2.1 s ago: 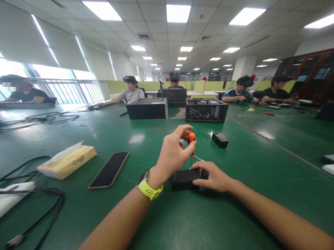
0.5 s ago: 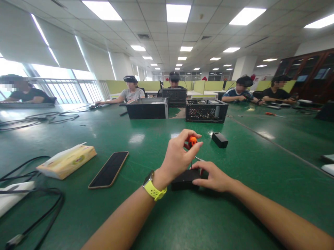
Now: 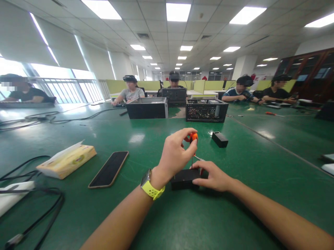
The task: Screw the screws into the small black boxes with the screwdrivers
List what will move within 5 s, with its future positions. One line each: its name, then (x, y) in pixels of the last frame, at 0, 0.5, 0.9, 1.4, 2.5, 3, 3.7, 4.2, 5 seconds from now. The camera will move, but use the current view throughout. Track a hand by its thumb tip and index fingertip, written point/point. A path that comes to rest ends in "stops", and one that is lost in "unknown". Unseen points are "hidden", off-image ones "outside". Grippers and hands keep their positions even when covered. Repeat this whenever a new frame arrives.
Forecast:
left hand: (196, 141)/(198, 134) (194, 143)/(198, 134) (197, 142)/(198, 134) (197, 142)/(196, 137) (194, 143)/(195, 135) (195, 142)/(193, 137) (193, 141)/(194, 134) (191, 143)/(195, 134) (194, 140)/(191, 136)

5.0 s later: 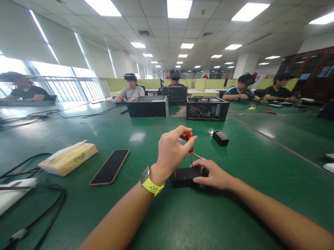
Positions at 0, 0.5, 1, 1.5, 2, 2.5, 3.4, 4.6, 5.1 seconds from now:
orange and black screwdriver: (190, 146) (191, 146) (182, 147) (185, 149) stops
left hand: (195, 138)/(193, 134) (194, 137)/(195, 135) (188, 136)/(188, 136) (191, 138)/(191, 138) (191, 139)/(191, 138) (192, 139)/(191, 137) (189, 144)/(190, 138) (194, 141)/(193, 138) (192, 143)/(190, 137)

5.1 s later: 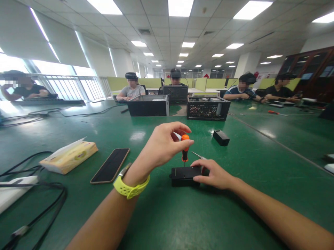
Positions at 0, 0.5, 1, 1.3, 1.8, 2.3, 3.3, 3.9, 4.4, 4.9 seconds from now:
left hand: (193, 142)/(191, 136) (189, 144)/(195, 136) (197, 146)/(194, 142) (193, 146)/(190, 135) (189, 146)/(196, 134) (196, 142)/(196, 141) (187, 143)/(192, 135) (191, 142)/(191, 140) (186, 145)/(193, 139) (189, 145)/(196, 144)

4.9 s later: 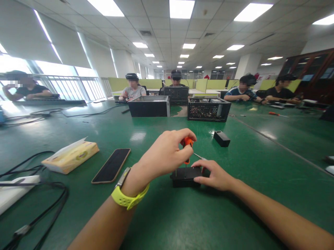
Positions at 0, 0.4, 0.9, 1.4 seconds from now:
left hand: (189, 146)/(197, 144) (193, 145)/(194, 140) (189, 148)/(197, 141) (188, 139)/(192, 143)

